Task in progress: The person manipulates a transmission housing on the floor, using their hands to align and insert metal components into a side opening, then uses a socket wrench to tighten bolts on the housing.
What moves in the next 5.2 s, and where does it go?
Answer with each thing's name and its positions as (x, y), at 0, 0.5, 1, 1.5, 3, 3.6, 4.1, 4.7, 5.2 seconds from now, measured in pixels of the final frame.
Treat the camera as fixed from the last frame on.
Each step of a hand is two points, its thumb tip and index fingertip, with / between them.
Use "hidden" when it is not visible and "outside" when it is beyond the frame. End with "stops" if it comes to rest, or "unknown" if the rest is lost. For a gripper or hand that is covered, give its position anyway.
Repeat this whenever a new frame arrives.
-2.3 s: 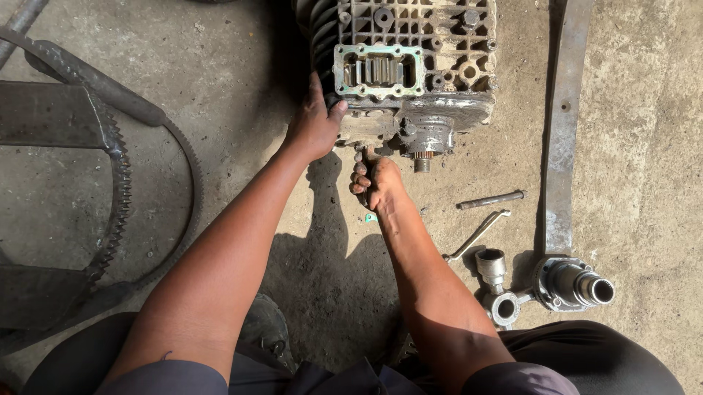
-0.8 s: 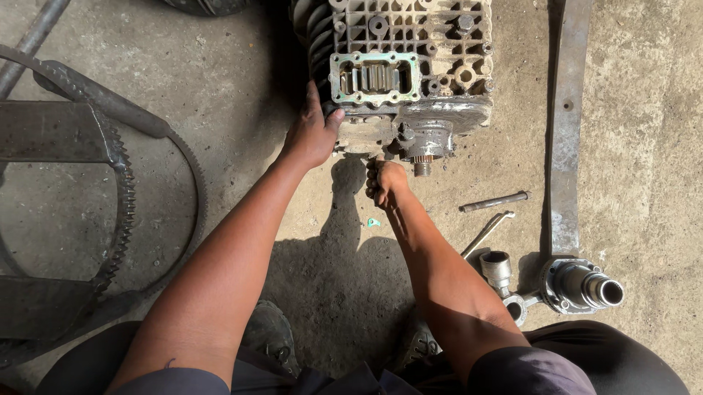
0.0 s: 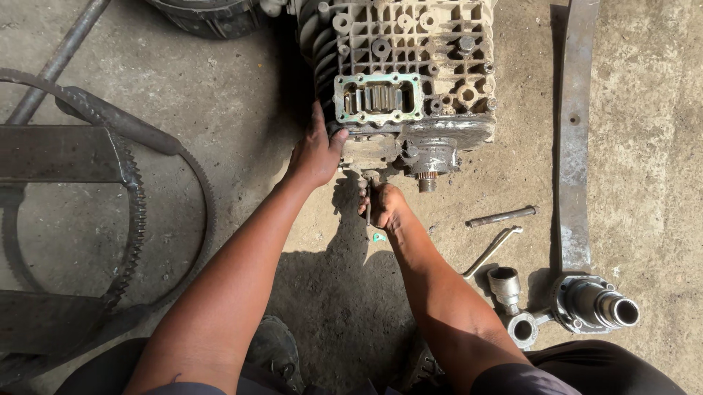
valve-shaped metal tool with flat head: (369, 200) (373, 196) (380, 198) (370, 191) (383, 196) (369, 196) (379, 187) (387, 164) (377, 166)
right hand: (376, 181)/(369, 184) (374, 181)/(365, 184) (382, 182)/(374, 184) (371, 179)/(366, 184) (385, 177)/(380, 182) (369, 175)/(362, 180) (374, 178)/(373, 180) (380, 158)/(384, 157) (376, 161)/(378, 167)

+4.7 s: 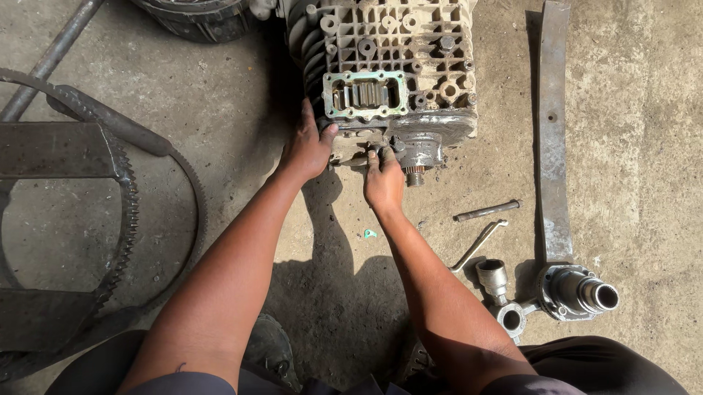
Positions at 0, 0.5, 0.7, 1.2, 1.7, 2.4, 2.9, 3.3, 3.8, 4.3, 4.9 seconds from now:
valve-shaped metal tool with flat head: (379, 157) (369, 159) (343, 147) (376, 145) (371, 151) (356, 156) (349, 153) (368, 154) (347, 153) (347, 151) (334, 154)
right hand: (372, 151)/(376, 151) (368, 154)/(370, 161) (348, 152)/(347, 154) (392, 159)/(388, 147) (369, 153)/(371, 165) (363, 159)/(370, 171) (365, 160)/(366, 162) (389, 166)/(381, 150) (371, 159)/(365, 148) (350, 148)/(354, 165) (339, 152)/(348, 175)

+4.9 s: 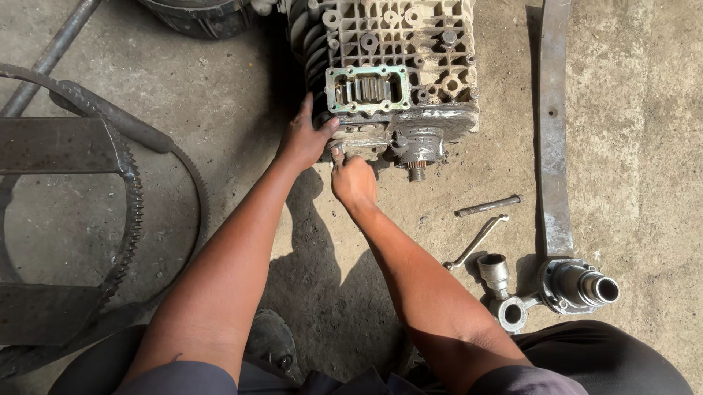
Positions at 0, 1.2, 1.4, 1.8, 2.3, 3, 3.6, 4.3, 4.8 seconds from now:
valve-shaped metal tool with flat head: (338, 151) (361, 144) (335, 179) (386, 213) (427, 207) (444, 216) stops
right hand: (342, 149)/(352, 173) (358, 144)/(358, 167) (337, 179)/(345, 196) (388, 222)/(393, 224) (418, 212)/(434, 212) (370, 188)/(387, 164) (352, 177)/(370, 133) (345, 182)/(365, 137) (345, 184)/(365, 137)

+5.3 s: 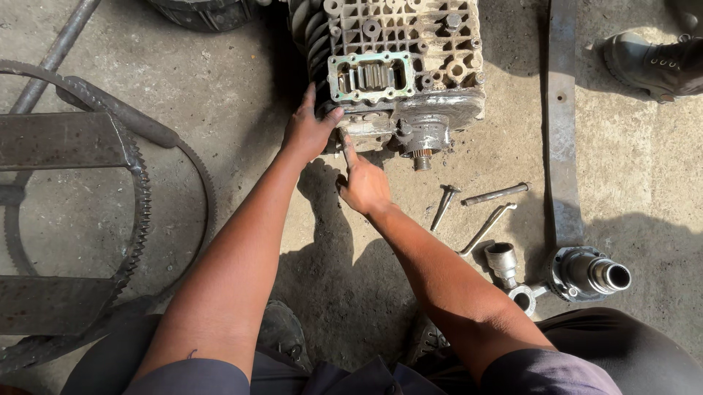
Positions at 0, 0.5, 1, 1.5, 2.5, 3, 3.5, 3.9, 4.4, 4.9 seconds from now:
right hand: (349, 180)/(363, 127) (354, 172)/(378, 126) (351, 170)/(369, 125) (345, 175)/(362, 127) (336, 161)/(338, 157) (346, 180)/(344, 142) (408, 212)/(416, 189) (412, 245)/(414, 231) (378, 252)/(384, 254) (374, 208)/(378, 209)

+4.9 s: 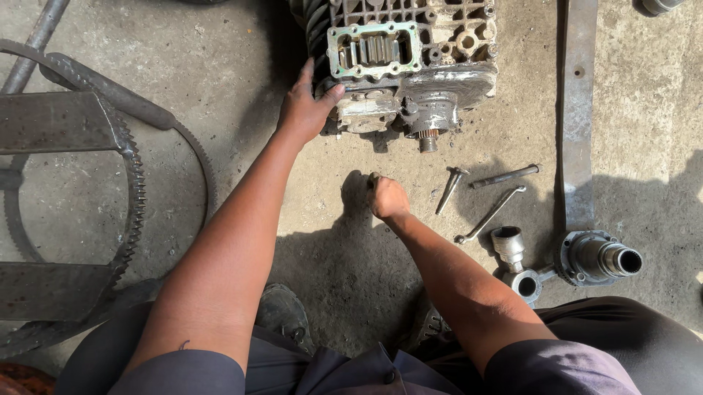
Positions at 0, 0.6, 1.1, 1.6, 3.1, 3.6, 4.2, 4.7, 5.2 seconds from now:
right hand: (376, 191)/(381, 192) (342, 148)/(344, 145) (354, 155)/(352, 146) (361, 170)/(367, 168) (394, 133)/(388, 131) (394, 134)/(389, 132) (390, 179)/(389, 183) (380, 192)/(383, 190) (376, 199)/(394, 181)

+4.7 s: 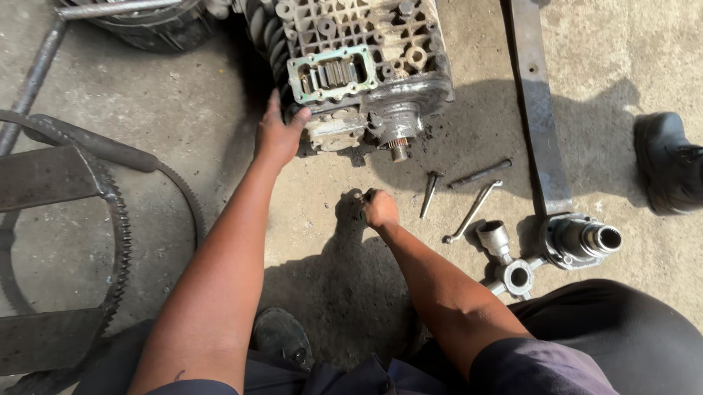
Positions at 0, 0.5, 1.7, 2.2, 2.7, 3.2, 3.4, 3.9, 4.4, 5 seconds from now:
black tool bucket: (148, 22) (148, 22) (148, 22) (148, 22) (148, 22) outside outside outside (126, 47) (126, 47)
left hand: (309, 110)/(272, 89) (306, 111)/(269, 89) (317, 112)/(279, 91) (285, 97)/(277, 101) (244, 78)/(247, 96) (198, 33)/(169, 7) (180, 43)/(161, 21) (165, 61)/(164, 70) (141, 46)/(141, 49) (190, 74)/(183, 69)
right hand: (364, 204)/(368, 202) (361, 211)/(376, 192) (319, 170)/(316, 155) (354, 40)/(357, 21) (292, 45)/outside (294, 63)/(300, 25) (298, 67)/(305, 33) (301, 68)/(305, 31) (305, 67)/(302, 23) (304, 63)/(298, 19)

